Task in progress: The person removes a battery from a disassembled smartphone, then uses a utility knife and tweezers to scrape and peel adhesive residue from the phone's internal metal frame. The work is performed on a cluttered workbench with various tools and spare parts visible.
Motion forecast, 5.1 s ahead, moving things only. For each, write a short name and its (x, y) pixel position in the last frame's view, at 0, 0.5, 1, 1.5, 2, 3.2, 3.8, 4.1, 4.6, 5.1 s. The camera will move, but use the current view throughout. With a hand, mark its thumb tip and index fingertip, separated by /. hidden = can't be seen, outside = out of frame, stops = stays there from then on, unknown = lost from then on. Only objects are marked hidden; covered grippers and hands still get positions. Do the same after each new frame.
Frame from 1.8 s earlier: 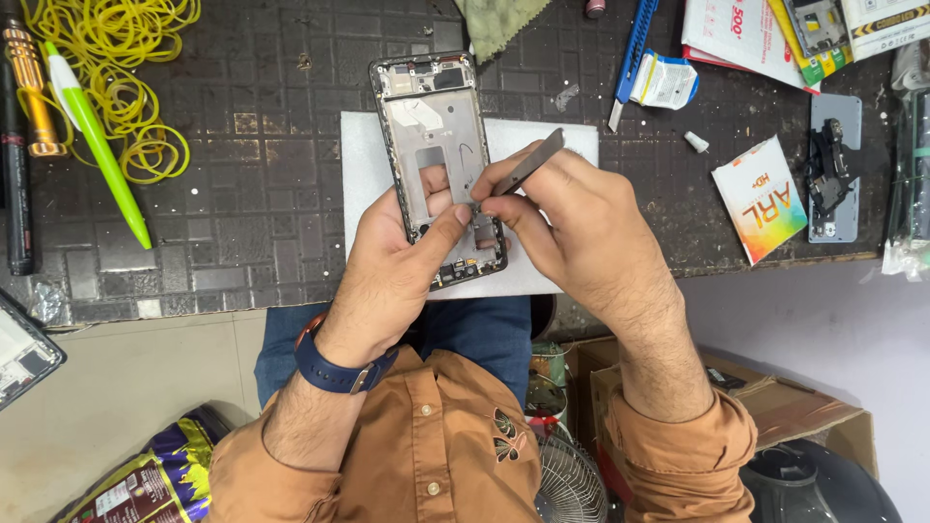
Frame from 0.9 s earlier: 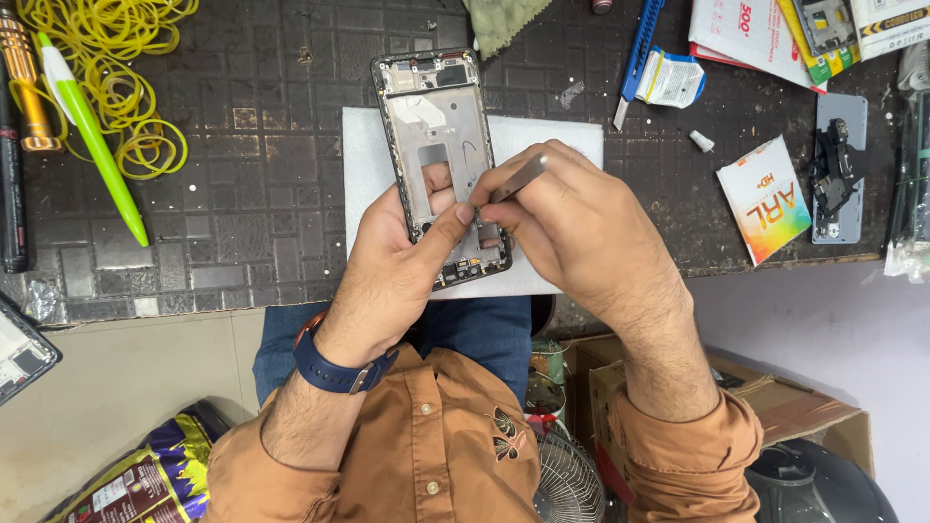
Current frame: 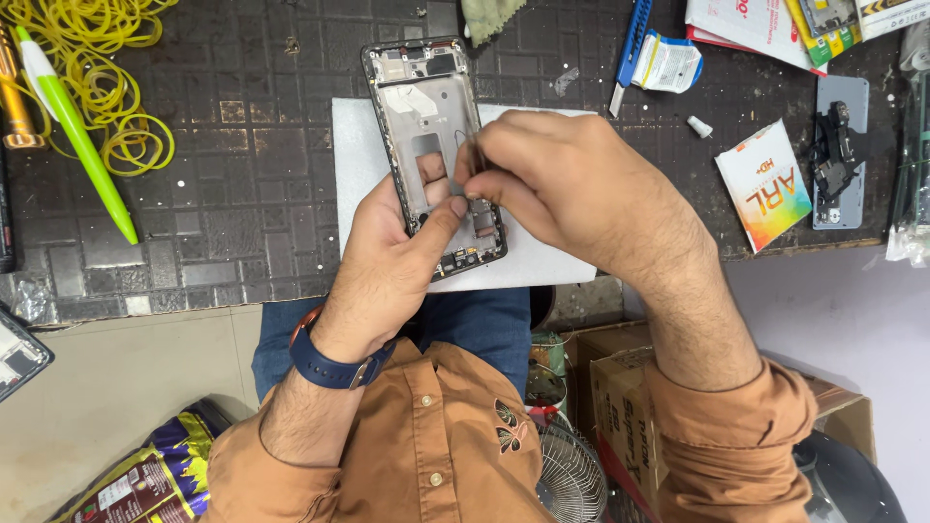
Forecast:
smartphone metal frame: (433, 157) (435, 159) (434, 159) (432, 156) (438, 158) (438, 151) (439, 148) (437, 152) (446, 156) (477, 103)
metal tweezers: (475, 157) (489, 175) (462, 178) (505, 150) (581, 219) (491, 164) (443, 164) (595, 108) (642, 130) (622, 142)
left hand: (459, 204)/(467, 169) (461, 202)/(469, 172) (455, 203)/(463, 176) (459, 207)/(461, 168) (464, 210)/(479, 166) (465, 196)/(468, 160) (460, 200)/(466, 166) (461, 199)/(468, 164) (467, 220)/(457, 165) (467, 198)/(449, 117)
right hand: (469, 195)/(489, 166) (484, 203)/(488, 187) (473, 210)/(472, 185) (493, 191)/(500, 167) (509, 212)/(521, 203) (479, 196)/(492, 182) (470, 200)/(479, 175) (543, 160)/(547, 145) (595, 160)/(573, 160) (578, 162)/(554, 161)

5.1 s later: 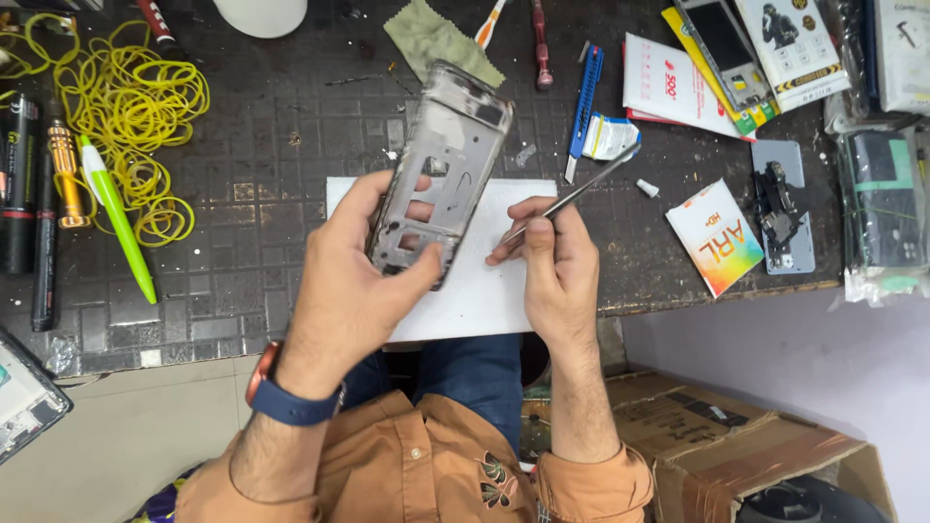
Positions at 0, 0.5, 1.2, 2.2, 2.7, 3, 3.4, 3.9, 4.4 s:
metal tweezers: (570, 198) (542, 230) (518, 245) (506, 235) (479, 186) (464, 184) (507, 232) (507, 233) (476, 186)
left hand: (437, 250)/(419, 185) (424, 237)/(410, 183) stops
right hand: (533, 216)/(516, 215) (493, 236)/(500, 222) (468, 241)/(475, 230) (459, 231)/(468, 229) (440, 214)/(455, 206) (443, 215)/(457, 200) (458, 232)/(470, 227) (456, 231)/(464, 227) (441, 217)/(456, 211)

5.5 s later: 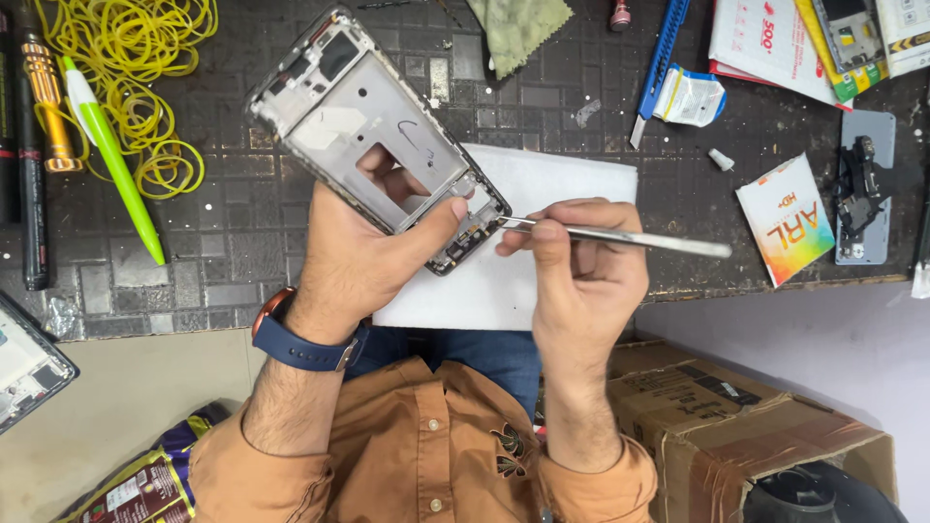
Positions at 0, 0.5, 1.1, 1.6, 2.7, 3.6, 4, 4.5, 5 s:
smartphone metal frame: (381, 142) (384, 144) (394, 142) (356, 141) (444, 171) (452, 170) (455, 171) stops
metal tweezers: (613, 235) (592, 239) (593, 230) (567, 150) (605, 185) (560, 230) (569, 216) (564, 216) (572, 231)
left hand: (457, 209)/(438, 161) (462, 215)/(438, 177) (462, 221)/(440, 155) (437, 213)/(374, 145) (457, 197)/(435, 175) (460, 200)/(439, 175) stops
right hand: (543, 223)/(558, 215) (521, 219)/(547, 213) (546, 217)/(551, 207) (555, 155)/(527, 156) (588, 179)/(592, 169) (515, 230)/(527, 218) (509, 225)/(517, 214) (509, 222)/(517, 209) (511, 228)/(527, 218)

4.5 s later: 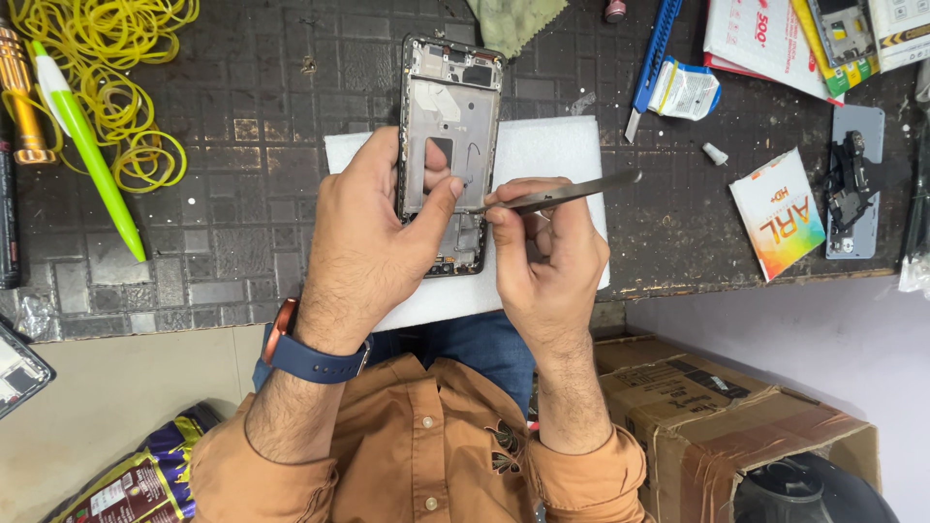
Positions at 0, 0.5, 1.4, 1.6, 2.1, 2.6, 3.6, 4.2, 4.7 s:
smartphone metal frame: (448, 155) (451, 154) (459, 158) (452, 120) (441, 91) (442, 93) (456, 125) (443, 115) (440, 96)
metal tweezers: (557, 195) (565, 209) (594, 219) (580, 200) (595, 200) (610, 200) (592, 200) (592, 209) (589, 194)
left hand: (454, 181)/(434, 159) (458, 178)/(437, 156) (468, 166)/(445, 130) (456, 142)/(433, 132) (457, 132)/(433, 115) (456, 129)/(431, 112) (458, 151)/(439, 137) (445, 140)/(426, 125) (442, 133)/(424, 120)
right hand: (502, 202)/(510, 189) (504, 208)/(520, 198) (526, 194)/(534, 204) (521, 184)/(535, 198) unknown

